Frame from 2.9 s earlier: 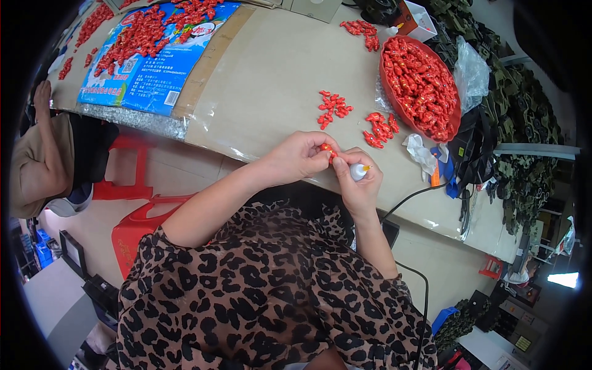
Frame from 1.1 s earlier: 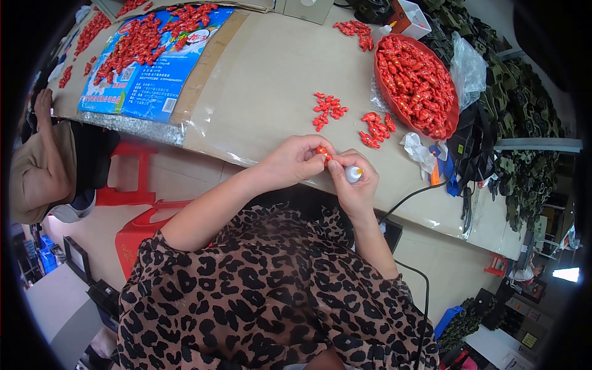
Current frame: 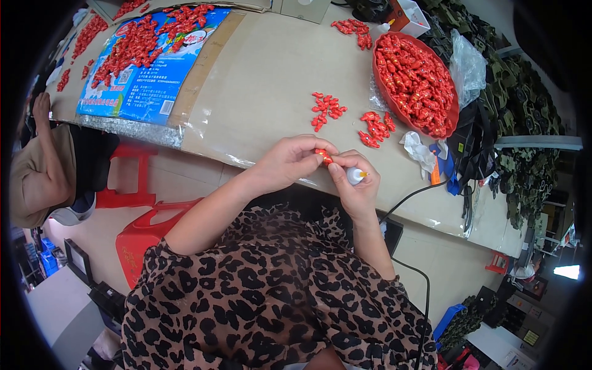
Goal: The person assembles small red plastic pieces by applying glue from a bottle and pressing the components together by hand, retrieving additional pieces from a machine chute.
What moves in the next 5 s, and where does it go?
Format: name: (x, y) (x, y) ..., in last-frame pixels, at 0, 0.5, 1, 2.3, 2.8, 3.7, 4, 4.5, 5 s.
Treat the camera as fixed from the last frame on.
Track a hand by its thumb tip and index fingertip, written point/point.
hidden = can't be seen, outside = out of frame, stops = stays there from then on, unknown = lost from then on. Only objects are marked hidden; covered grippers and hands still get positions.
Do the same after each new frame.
white glue bottle with yellow nozzle: (355, 176) (359, 176) (358, 176) (354, 176) (356, 172) (360, 165) (359, 165) (361, 164) (356, 157)
left hand: (323, 161)/(335, 156) (319, 164)/(326, 154) (320, 164)/(326, 156) (322, 160)/(330, 162) (323, 155)/(331, 159) (325, 146)/(331, 150) (325, 141)/(326, 148) (325, 145)/(329, 148) (327, 154)/(331, 150)

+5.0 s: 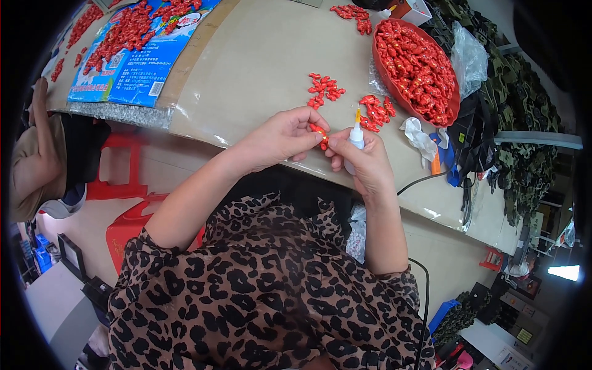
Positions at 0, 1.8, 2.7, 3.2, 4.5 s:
left hand: (324, 137)/(329, 134) (314, 155)/(321, 148) (315, 154)/(321, 147) (322, 149)/(332, 142) (324, 143)/(331, 143)

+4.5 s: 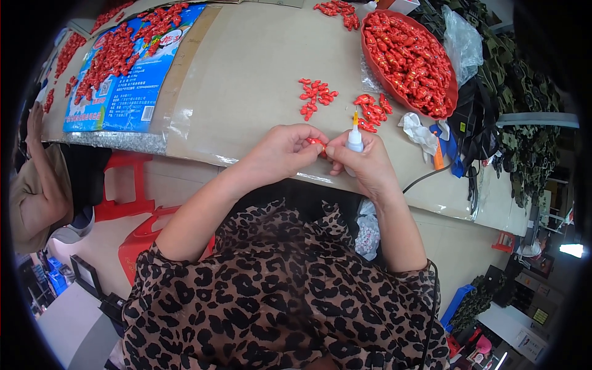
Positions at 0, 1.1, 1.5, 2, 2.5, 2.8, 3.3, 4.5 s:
left hand: (321, 150)/(329, 148) (318, 150)/(324, 150) (317, 149)/(323, 149) (315, 142)/(321, 146) (314, 152)/(318, 148) stops

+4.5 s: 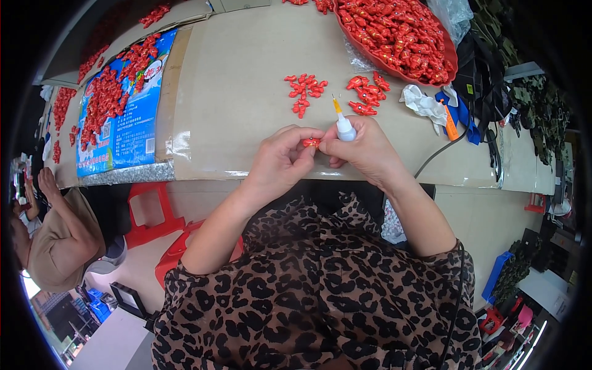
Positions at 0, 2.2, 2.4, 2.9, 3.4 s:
left hand: (314, 151)/(322, 136) (317, 136)/(323, 133) (315, 131)/(323, 130) (317, 139)/(323, 137) (316, 133)/(322, 128)

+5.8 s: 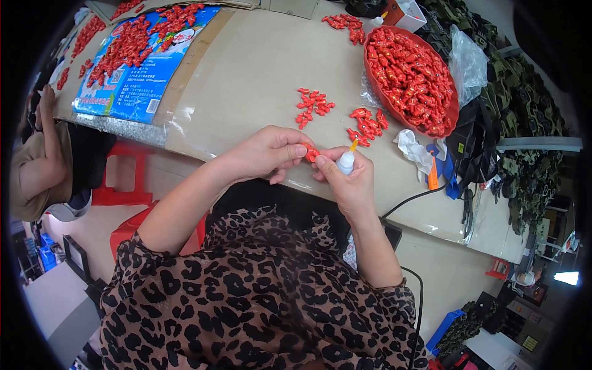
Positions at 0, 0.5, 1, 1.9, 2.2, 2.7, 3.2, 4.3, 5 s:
red plastic toy body with gold markings: (311, 154) (309, 155) (307, 158) (310, 164) (308, 164) (302, 143) (311, 142) (335, 184) (320, 191)
small red plastic piece: hidden hidden hidden hidden hidden (325, 148) (320, 127) stops
white glue bottle with yellow nozzle: (346, 162) (346, 166) (341, 167) (343, 169) (341, 170) (352, 160) (354, 140) (356, 153) (333, 168)
orange utility knife: (433, 176) (433, 176) (433, 176) (433, 176) (433, 176) (433, 176) (433, 176) (433, 176) (430, 163)
left hand: (307, 150)/(314, 158) (307, 154)/(312, 150) (307, 149)/(311, 156) (318, 145)/(311, 166) (318, 143)/(310, 166) (301, 123)/(305, 146) (305, 140)/(311, 136) (328, 193)/(340, 180) (316, 201)/(327, 187)
right hand: (321, 157)/(319, 157) (319, 164)/(320, 162) (312, 168)/(315, 163) (315, 170)/(317, 168) (315, 170)/(317, 167) (324, 155)/(325, 155) (331, 134)/(333, 138) (341, 151)/(358, 139) (431, 173)/(436, 170)

